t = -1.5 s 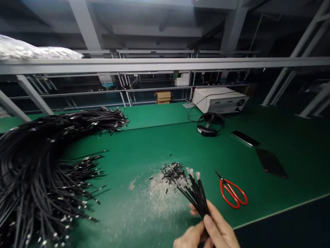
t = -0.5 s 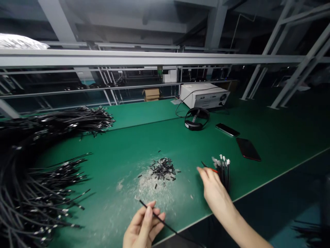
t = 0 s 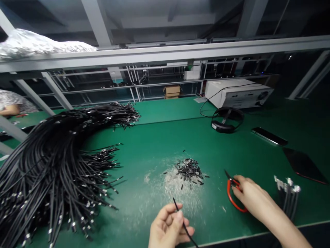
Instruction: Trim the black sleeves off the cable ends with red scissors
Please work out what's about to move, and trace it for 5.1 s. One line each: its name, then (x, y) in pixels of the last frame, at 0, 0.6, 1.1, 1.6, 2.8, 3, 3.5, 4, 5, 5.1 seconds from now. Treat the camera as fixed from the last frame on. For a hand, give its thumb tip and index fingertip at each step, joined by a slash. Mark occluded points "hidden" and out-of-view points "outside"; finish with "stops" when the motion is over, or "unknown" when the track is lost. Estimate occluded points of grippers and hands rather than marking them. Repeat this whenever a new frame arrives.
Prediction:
red-handled scissors: (234, 189) (230, 206) (185, 214) (185, 202) (207, 209) (207, 207) (205, 202) (207, 188) (208, 192) (208, 191)
single black cable: (183, 223) (181, 226) (186, 222) (186, 218) (192, 223) (193, 223) (191, 221) (190, 213) (193, 219) (193, 218)
left hand: (184, 211)/(181, 206) (180, 211)/(183, 217) (189, 215)/(187, 216) (189, 212)/(189, 213) (194, 205)/(194, 213) (194, 205)/(194, 213) (193, 202)/(192, 209) (192, 198)/(191, 203) (194, 204)/(193, 208) (194, 203)/(193, 206)
right hand: (235, 185)/(234, 179) (231, 198)/(225, 187) (180, 198)/(183, 183) (186, 197)/(188, 187) (200, 212)/(204, 204) (200, 208)/(204, 205) (202, 196)/(205, 202) (193, 191)/(190, 186) (191, 194)/(192, 197) (192, 194)/(194, 198)

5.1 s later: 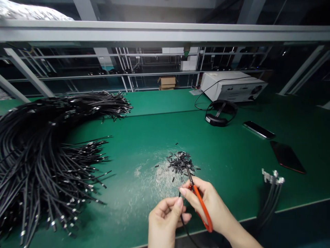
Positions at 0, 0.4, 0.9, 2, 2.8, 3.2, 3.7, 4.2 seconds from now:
red-handled scissors: (200, 200) (201, 204) (207, 194) (201, 210) (201, 206) (196, 199) (200, 202) (199, 197)
single black cable: (182, 216) (181, 218) (186, 218) (180, 208) (178, 210) (178, 207) (182, 218) (183, 217)
left hand: (184, 200)/(183, 202) (183, 202)/(183, 202) (188, 211)/(197, 219) (183, 200)/(186, 210) (182, 199)/(185, 205) (183, 197)/(186, 201) (185, 200)/(191, 209) (186, 201)/(192, 207)
right hand: (182, 191)/(184, 195) (183, 195)/(183, 198) (192, 204)/(189, 205) (193, 210)/(200, 203) (195, 198)/(199, 200) (182, 187)/(183, 190) (184, 188)/(185, 197) (183, 185)/(185, 197)

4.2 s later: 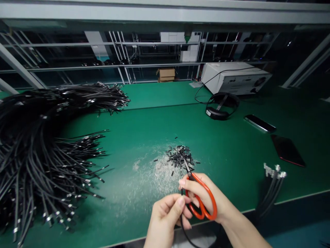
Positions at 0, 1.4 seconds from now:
red-handled scissors: (198, 193) (209, 213)
left hand: (185, 197)/(191, 203) (189, 213)/(186, 188)
right hand: (182, 181)/(184, 193) (194, 229)/(199, 204)

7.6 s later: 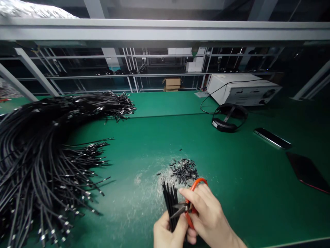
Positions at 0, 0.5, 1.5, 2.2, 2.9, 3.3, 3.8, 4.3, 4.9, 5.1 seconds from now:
red-handled scissors: (191, 205) (207, 216) (202, 213) (207, 206) (201, 218) (209, 205) (205, 214) (206, 211) (207, 207) (203, 216)
small bundle of black cables: (171, 203) (164, 198) (167, 199) (174, 202) (173, 205) (170, 201) (171, 200) (171, 199) (179, 201) (177, 202)
left hand: (189, 209)/(188, 212) (180, 202)/(180, 197) (183, 202)/(182, 197) (191, 211)/(193, 215) (192, 208)/(189, 212) (186, 205)/(186, 213) (187, 205)/(187, 216) (188, 204)/(187, 212) (192, 207)/(194, 213) (194, 208)/(192, 212)
right hand: (194, 207)/(180, 194) (196, 211)/(198, 198) (195, 199)/(200, 204) (190, 191)/(187, 197) (191, 204)/(191, 210) (196, 201)/(200, 195) (195, 204)/(202, 205) (201, 198)/(207, 207) (189, 194)/(192, 202) (194, 203)/(194, 208)

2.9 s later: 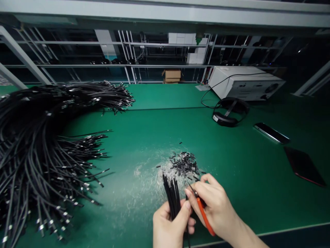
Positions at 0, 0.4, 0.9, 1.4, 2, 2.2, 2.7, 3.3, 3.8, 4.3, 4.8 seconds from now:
red-handled scissors: (202, 209) (210, 197) (205, 205) (206, 203) (208, 199) (204, 208) (207, 212) (205, 209) (211, 197) (216, 200) (216, 207)
small bundle of black cables: (173, 197) (170, 193) (171, 192) (171, 191) (179, 193) (178, 194) (174, 194) (175, 194) (182, 194) (180, 194) (176, 199)
left hand: (193, 200)/(189, 204) (187, 197)/(186, 205) (188, 197)/(187, 207) (188, 196)/(187, 203) (193, 199)/(194, 205) (195, 200)/(192, 203) (190, 197)/(190, 204) (190, 198)/(191, 203) (198, 199)/(199, 206) (196, 199)/(193, 201) (195, 199)/(188, 197)
right hand: (192, 196)/(191, 202) (197, 194)/(201, 188) (195, 196)/(202, 197) (201, 190)/(207, 198) (190, 186)/(192, 194) (194, 195)/(194, 200) (195, 203)/(200, 197) (196, 198)/(202, 201) (193, 183)/(193, 192) (200, 182)/(195, 189) (193, 186)/(194, 192)

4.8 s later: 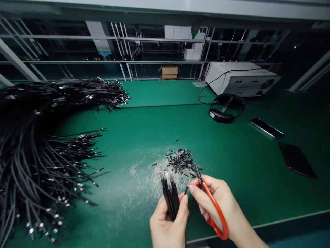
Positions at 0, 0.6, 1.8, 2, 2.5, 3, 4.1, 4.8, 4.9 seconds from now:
red-handled scissors: (210, 204) (210, 200) (215, 197) (206, 204) (211, 201) (209, 199) (210, 200) (205, 204) (205, 204)
small bundle of black cables: (171, 198) (171, 192) (173, 191) (174, 190) (174, 191) (177, 191) (178, 195) (174, 190) (174, 191)
left hand: (190, 196)/(183, 195) (186, 193)/(185, 193) (189, 193)/(187, 194) (191, 195)/(188, 194) (190, 195)/(186, 193) (191, 195)/(188, 194) (194, 198)/(191, 200) (188, 192)/(186, 192) (188, 192)/(187, 193)
right hand: (187, 184)/(189, 190) (196, 195)/(198, 187) (198, 190)/(201, 189) (192, 191)/(194, 195) (200, 194)/(201, 186) (200, 189)/(205, 191) (195, 184)/(196, 192) (194, 200)/(201, 192) (194, 197)/(199, 192)

